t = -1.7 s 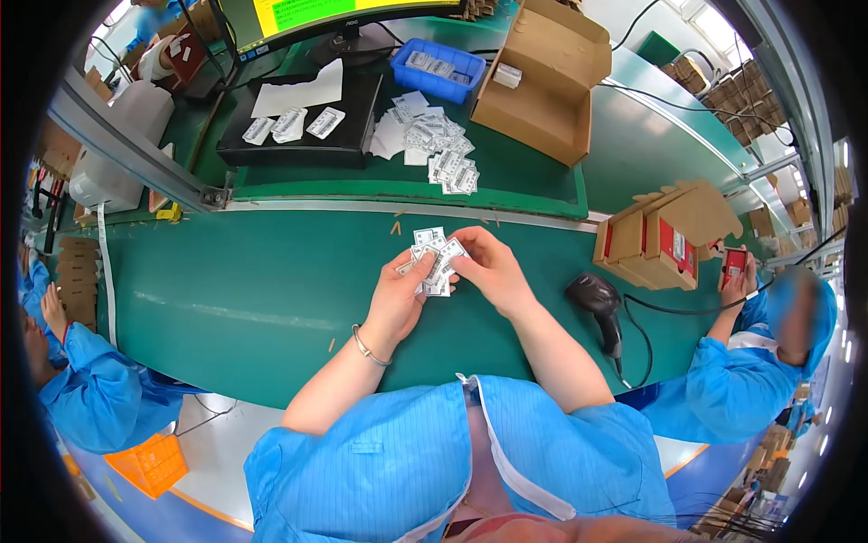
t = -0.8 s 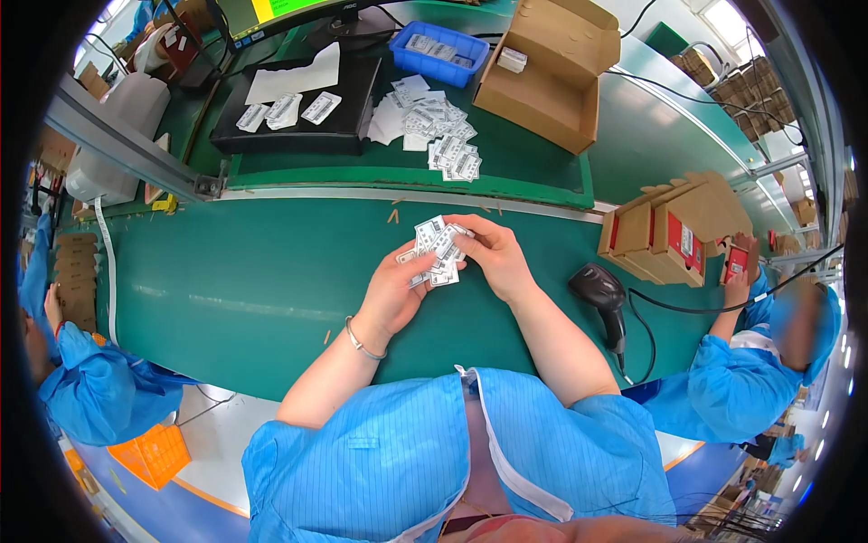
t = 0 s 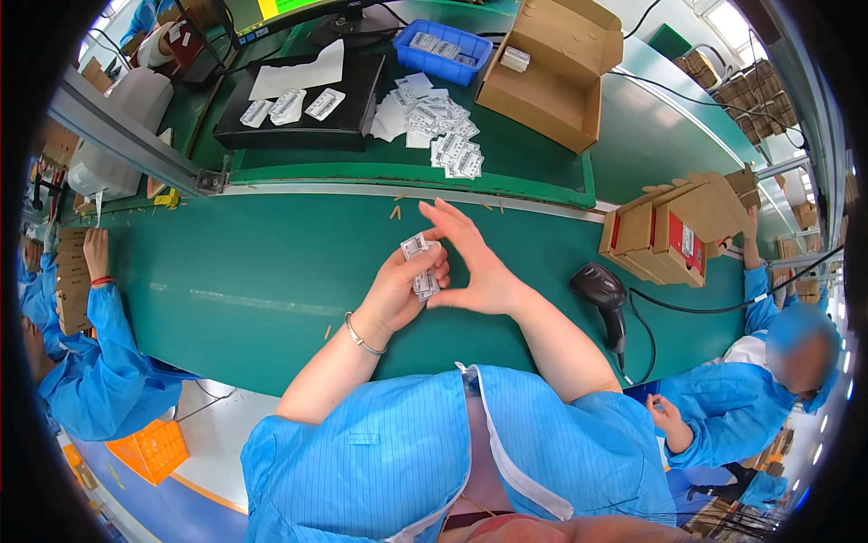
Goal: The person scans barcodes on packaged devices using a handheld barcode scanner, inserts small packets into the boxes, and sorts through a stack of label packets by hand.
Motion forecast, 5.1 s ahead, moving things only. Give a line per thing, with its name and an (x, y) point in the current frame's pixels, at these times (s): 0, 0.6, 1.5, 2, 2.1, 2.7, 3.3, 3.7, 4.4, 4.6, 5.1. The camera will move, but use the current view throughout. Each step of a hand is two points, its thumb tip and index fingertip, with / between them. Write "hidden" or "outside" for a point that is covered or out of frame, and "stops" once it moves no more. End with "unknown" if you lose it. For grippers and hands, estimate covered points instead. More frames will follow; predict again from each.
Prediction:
stack of white barcode labels: (422, 266) (430, 261) (428, 258) (422, 260) (414, 261) (416, 260) (413, 263) (413, 249) (404, 257) (407, 258) (402, 249)
small bunch of barcode labels: (465, 162) (465, 162) (465, 162) (465, 162) (465, 162) (466, 158) (498, 190) (421, 243) hidden hidden hidden
few white barcode labels: hidden hidden hidden hidden hidden hidden (480, 158) (480, 158) (486, 180) (483, 200) (406, 244)
left hand: (429, 249)/(445, 239) (406, 228)/(457, 240) (426, 247)/(445, 233) (428, 243)/(445, 241) (423, 238)/(438, 233) (425, 237)/(437, 237) (428, 242)/(438, 231) (435, 249)/(431, 219) (415, 231)/(425, 215) (417, 232)/(433, 224) (392, 240)/(413, 194)
right hand: (431, 297)/(427, 212) (440, 276)/(432, 211) (431, 291)/(427, 213) (435, 280)/(426, 223) (442, 265)/(437, 208) (469, 172)/(483, 152) (504, 189)/(500, 174) (433, 255)/(430, 251) (494, 199)/(493, 175) (504, 207)/(496, 196) (430, 256)/(421, 235)

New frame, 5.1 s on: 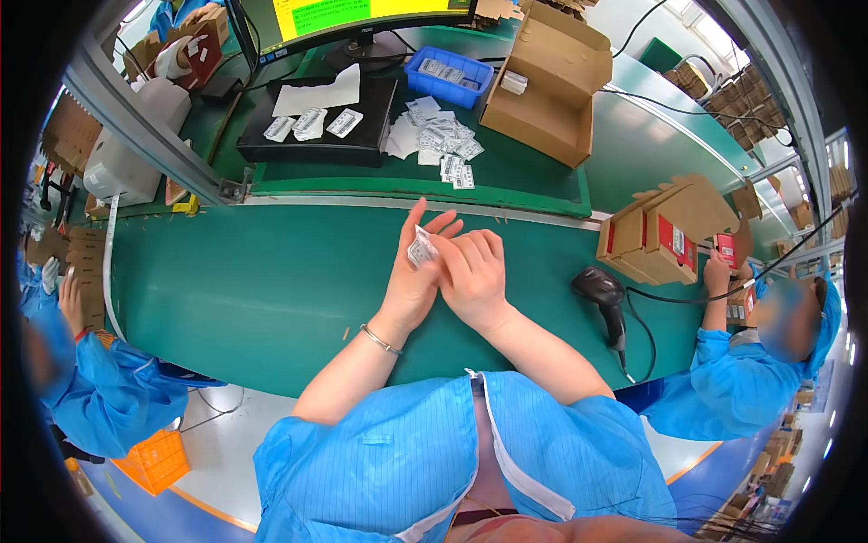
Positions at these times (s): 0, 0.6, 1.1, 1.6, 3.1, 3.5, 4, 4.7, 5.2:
stack of white barcode labels: (420, 250) (417, 255) (413, 259) (405, 249) (414, 264) (416, 270) (416, 271) (420, 240) (439, 255)
few white barcode labels: (457, 172) (457, 172) (459, 188) (458, 238) hidden hidden hidden hidden hidden
left hand: (414, 239)/(429, 202) (401, 225)/(427, 222) (405, 228)/(424, 229) (434, 241)/(426, 226) (414, 228)/(439, 230) (419, 232)/(438, 233) (420, 233)/(438, 233) (412, 227)/(430, 227) (431, 237)/(442, 230)
right hand: (444, 257)/(438, 237) (477, 207)/(480, 181) (470, 206)/(460, 186) (462, 242)/(458, 199) (461, 176)/(465, 150) (433, 152)/(433, 130) (457, 138)/(451, 123) (431, 266)/(425, 247) (457, 248)/(456, 232)

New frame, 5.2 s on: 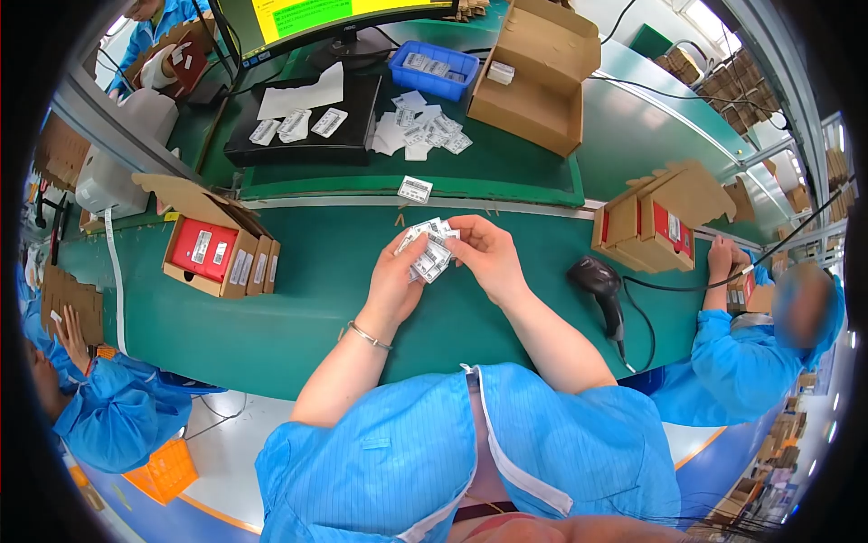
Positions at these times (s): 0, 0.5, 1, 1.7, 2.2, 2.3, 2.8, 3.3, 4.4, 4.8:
stack of white barcode labels: (429, 251) (416, 259) (405, 260) (413, 262) (417, 262) (418, 263) (423, 263) (419, 256) (426, 267) (431, 264)
left hand: (419, 234)/(431, 225) (412, 230)/(431, 214) (392, 225)/(411, 211) (388, 221)/(427, 220) (397, 224)/(431, 225) (400, 224)/(434, 224) (420, 235)/(446, 233) (407, 230)/(429, 218) (389, 222)/(445, 235) (397, 226)/(447, 237)
right hand: (447, 243)/(445, 227) (434, 253)/(439, 240) (434, 268)/(430, 258) (442, 258)/(445, 248) (439, 262)/(437, 257) (438, 264)/(436, 259) (442, 260)/(444, 259) (459, 247)/(461, 247) (434, 301)/(425, 223) (440, 298)/(430, 221)

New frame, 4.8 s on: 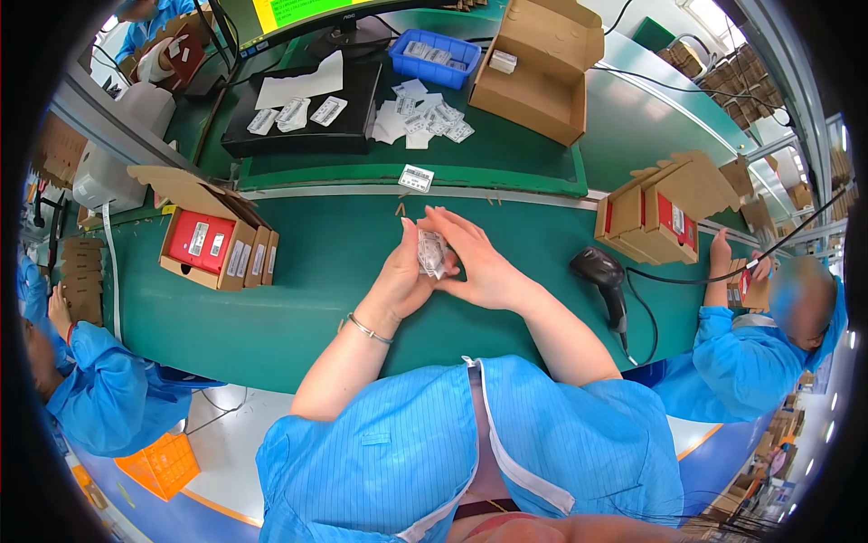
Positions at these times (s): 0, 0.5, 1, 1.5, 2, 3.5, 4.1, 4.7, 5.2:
stack of white barcode labels: (433, 254) (432, 246) (433, 245) (434, 246) (435, 242) (428, 257) (368, 236) (429, 256) hidden
single white label: hidden hidden hidden hidden hidden hidden (423, 243) (445, 239) hidden
left hand: (397, 215)/(448, 226) (407, 215)/(443, 211) (410, 215)/(447, 208) (394, 213)/(448, 211) (418, 225)/(444, 204) (392, 214)/(445, 210) (350, 201)/(362, 202) (406, 230)/(430, 219) (154, 268)/(166, 259)
right hand: (441, 289)/(431, 210) (433, 276)/(439, 208) (434, 274)/(438, 208) (434, 276)/(436, 207) (461, 239)/(452, 223) (431, 280)/(425, 216) (433, 256)/(432, 228) (457, 253)/(462, 246) (635, 313)/(648, 303)

